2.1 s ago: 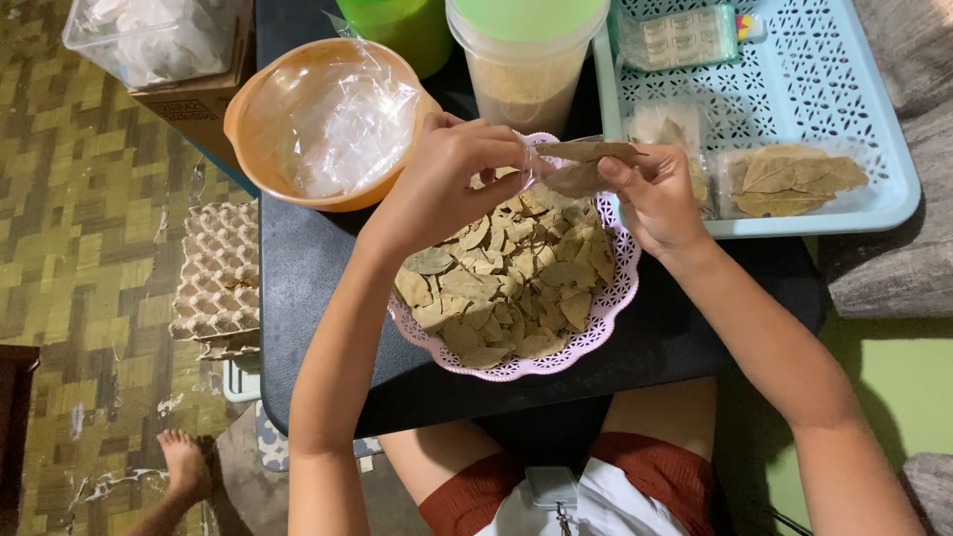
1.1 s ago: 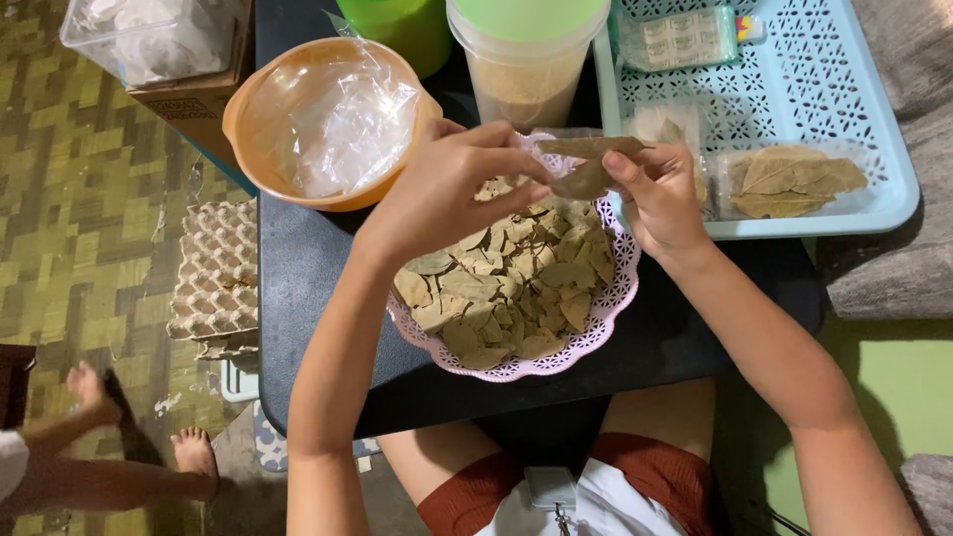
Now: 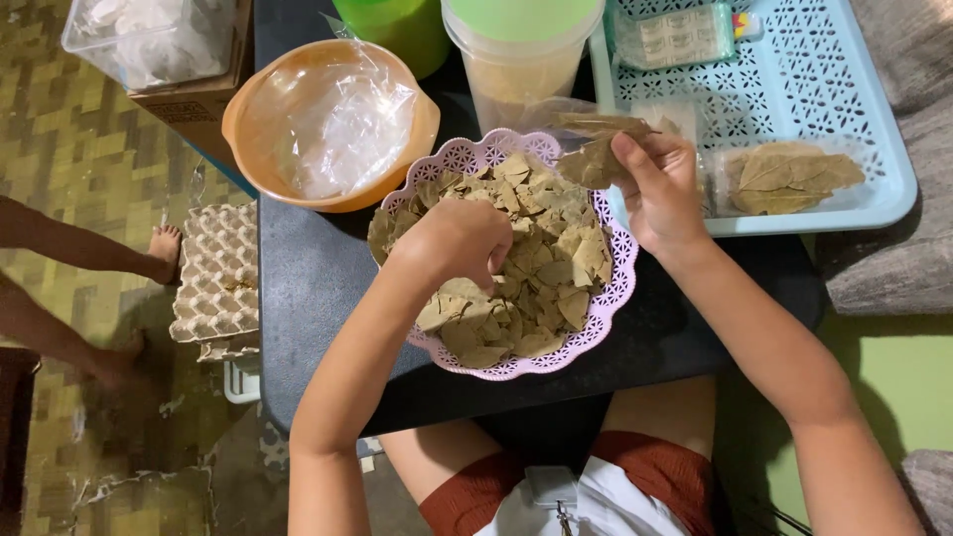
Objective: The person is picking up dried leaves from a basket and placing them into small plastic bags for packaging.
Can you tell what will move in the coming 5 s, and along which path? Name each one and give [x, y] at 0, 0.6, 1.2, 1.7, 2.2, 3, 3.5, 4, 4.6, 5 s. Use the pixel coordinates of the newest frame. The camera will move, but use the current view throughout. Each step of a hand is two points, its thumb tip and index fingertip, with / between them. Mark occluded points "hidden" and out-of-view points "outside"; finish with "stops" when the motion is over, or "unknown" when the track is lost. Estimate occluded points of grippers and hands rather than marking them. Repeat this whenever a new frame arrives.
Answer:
small clear plastic bag of bay leaves: [594, 146] [590, 148] [592, 147] [588, 145] [579, 154] [580, 162] [581, 157] [580, 154] [584, 147] [587, 148]
broad dried bay leaf: hidden hidden [483, 109] [499, 119] [531, 144] [562, 161] hidden hidden hidden hidden
left hand: [489, 293]/[490, 270] [511, 241]/[511, 221] [445, 108]/[442, 106] [472, 120]/[465, 124] [508, 137]/[499, 142] [533, 161]/[531, 153] [529, 148]/[542, 163] [518, 175]/[489, 172] [465, 256]/[457, 242] [481, 234]/[492, 215]
right hand: [611, 131]/[618, 145] [612, 141]/[614, 146] [617, 143]/[614, 139] [613, 152]/[610, 148] [606, 159]/[603, 160] [601, 165]/[596, 158] [608, 158]/[603, 148] [610, 154]/[604, 146] [612, 140]/[608, 148] [612, 141]/[609, 150]

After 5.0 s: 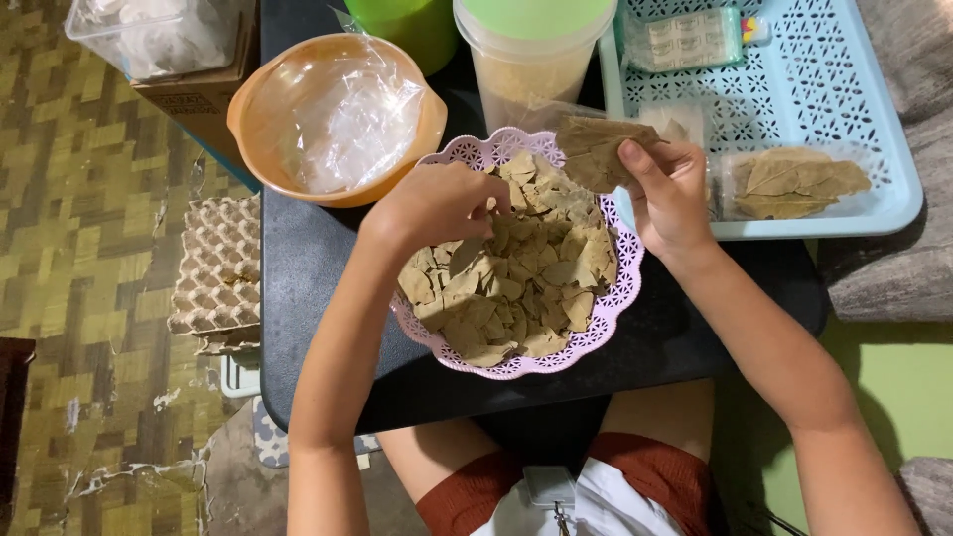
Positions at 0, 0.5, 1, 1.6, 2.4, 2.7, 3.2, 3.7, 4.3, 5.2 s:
small clear plastic bag of bay leaves: [597, 149] [597, 147] [593, 146] [584, 156] [590, 166] [591, 163] [590, 165] [589, 167] [591, 156] [594, 153]
oval dark dried bay leaf: [466, 252] [502, 139] [484, 97] [549, 148] [595, 173] hidden hidden hidden hidden hidden
left hand: [488, 232]/[499, 213] [463, 131]/[467, 129] [439, 86]/[425, 108] [518, 139]/[506, 149] [547, 179]/[539, 164] [528, 157]/[523, 143] [554, 164]/[546, 157] [562, 166]/[542, 164] [515, 129]/[538, 105] [476, 273]/[482, 258]
right hand: [622, 142]/[619, 151] [627, 148]/[622, 146] [627, 149]/[624, 145] [616, 160]/[612, 157] [592, 154]/[593, 152] [599, 153]/[600, 156] [610, 167]/[606, 156] [608, 166]/[601, 152] [618, 159]/[614, 153] [620, 145]/[617, 146]

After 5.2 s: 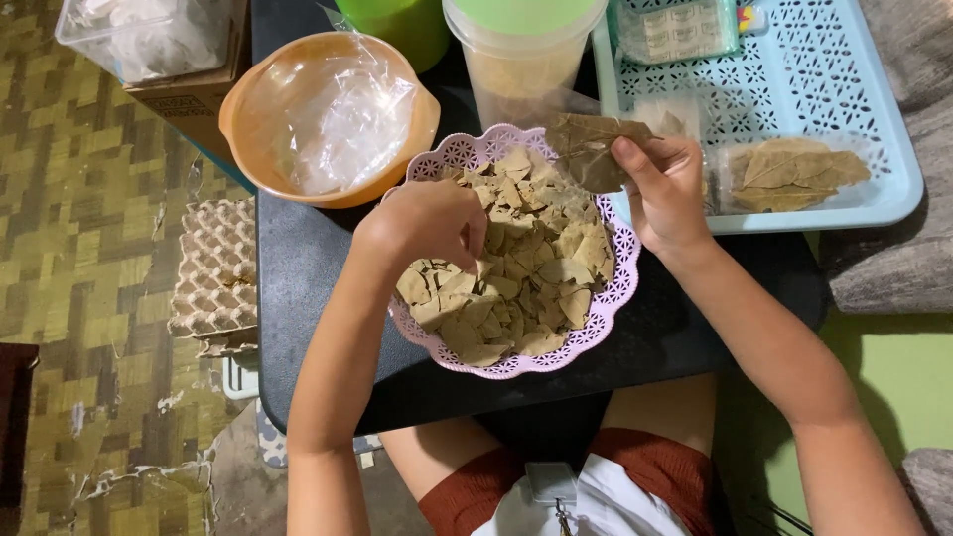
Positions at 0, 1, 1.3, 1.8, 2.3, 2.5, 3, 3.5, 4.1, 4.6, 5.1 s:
small dried bay leaf: hidden hidden [498, 211] [495, 109] [539, 136] [560, 142] [577, 151] hidden hidden hidden hidden
left hand: [472, 273]/[477, 258] [485, 265]/[491, 263] [507, 208]/[525, 197] [473, 98]/[463, 102] [526, 132]/[509, 139] [543, 138]/[522, 151] [557, 157]/[555, 149] [540, 157]/[551, 161] [541, 161]/[543, 174] [536, 147]/[517, 156] [540, 145]/[539, 145]
right hand: [614, 140]/[611, 142] [615, 141]/[615, 142] [615, 138]/[616, 151] [610, 153]/[606, 145] [605, 158]/[600, 149] [602, 161]/[595, 150] [588, 152]/[590, 152] [588, 153]/[597, 170] [596, 147]/[594, 145] [622, 148]/[614, 139] [604, 167]/[600, 156]

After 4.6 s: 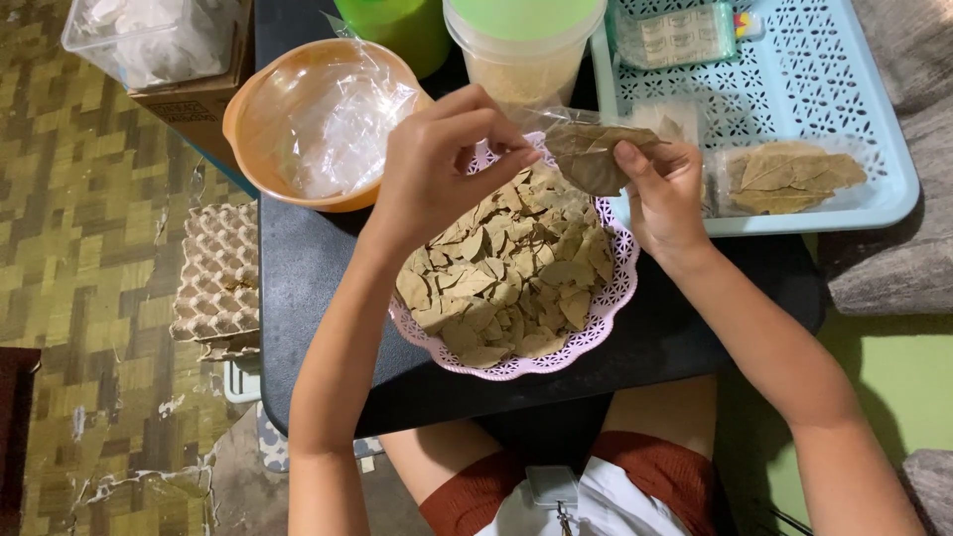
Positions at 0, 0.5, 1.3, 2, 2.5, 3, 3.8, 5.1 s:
small clear plastic bag of bay leaves: [590, 153] [580, 165] [586, 161] [590, 212] [678, 182] [662, 183] [673, 182] [681, 179]
left hand: [535, 149]/[517, 158] [539, 147]/[538, 147] [568, 201]/[566, 109] [569, 201]/[574, 163] [529, 199]/[533, 146] [534, 232]/[537, 153] [457, 179]/[464, 135] [273, 338]/[277, 280]
right hand: [620, 151]/[612, 142] [603, 169]/[599, 158] [611, 168]/[610, 155] [608, 191]/[612, 175] [697, 142]/[700, 140] [671, 181]/[698, 152] [649, 199]/[622, 172] [678, 69]/[692, 51]

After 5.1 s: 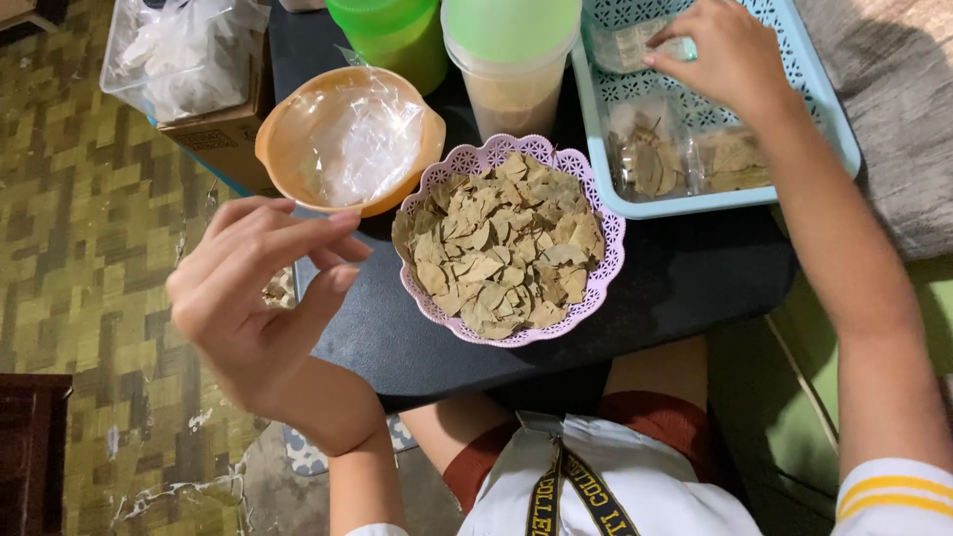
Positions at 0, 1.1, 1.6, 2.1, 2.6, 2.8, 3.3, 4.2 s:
small clear plastic bag: hidden hidden hidden [680, 39] [631, 114] [569, 218] [561, 193] [547, 160]
left hand: [348, 258]/[347, 221] [391, 232]/[390, 210] [386, 220]/[385, 204] [396, 215]/[398, 201] [473, 176]/[457, 118] [549, 225]/[539, 136] [541, 198]/[533, 189] [519, 156]/[507, 164]
right hand: [644, 61]/[655, 44] [636, 90]/[628, 90] [640, 87]/[634, 79] [698, 34]/[697, 29] [660, 102]/[655, 97] [617, 219]/[594, 213] [576, 195]/[598, 185] [565, 170]/[585, 155]

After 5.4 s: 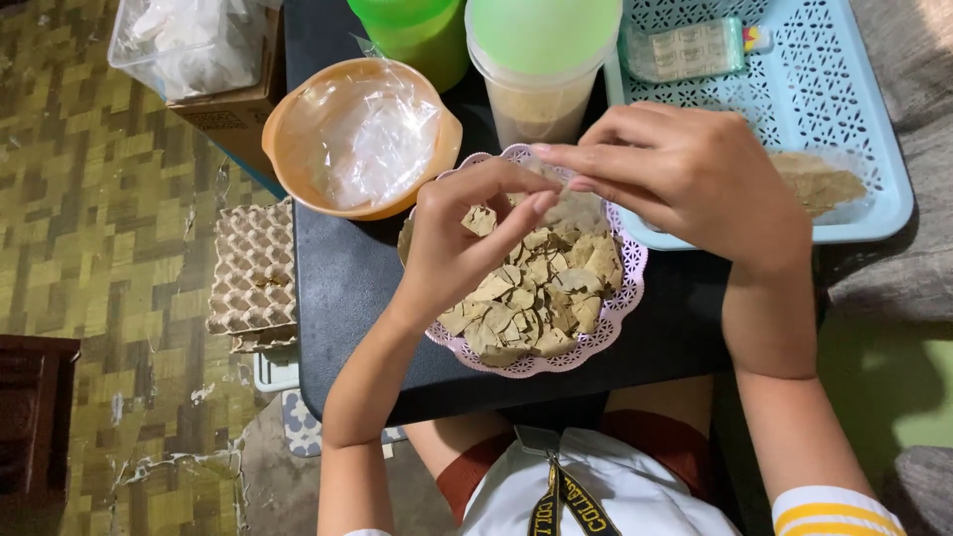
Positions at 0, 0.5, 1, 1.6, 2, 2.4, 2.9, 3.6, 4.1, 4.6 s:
small clear plastic bag: [569, 201] [569, 207] [563, 231] [557, 198] [586, 180] [650, 151] [609, 168] [602, 175] [582, 170] [565, 181]
narrow dried bay leaf: hidden hidden hidden hidden hidden hidden hidden [516, 180] [526, 178] [548, 189]
left hand: [551, 198]/[561, 194] [546, 223]/[591, 200] [548, 233]/[524, 260] [538, 237]/[571, 215] [523, 211]/[542, 208] [563, 250]/[554, 259] [556, 268]/[538, 257] [513, 176]/[531, 165] [511, 181]/[519, 166] [529, 181]/[540, 170]
right hand: [573, 181]/[536, 145] [548, 245]/[508, 157] [518, 258]/[477, 183] [557, 222]/[555, 188] [615, 191]/[616, 168] [649, 185]/[678, 149] [622, 200]/[632, 164] [618, 212]/[614, 174] [595, 213]/[596, 161] [570, 210]/[545, 177]

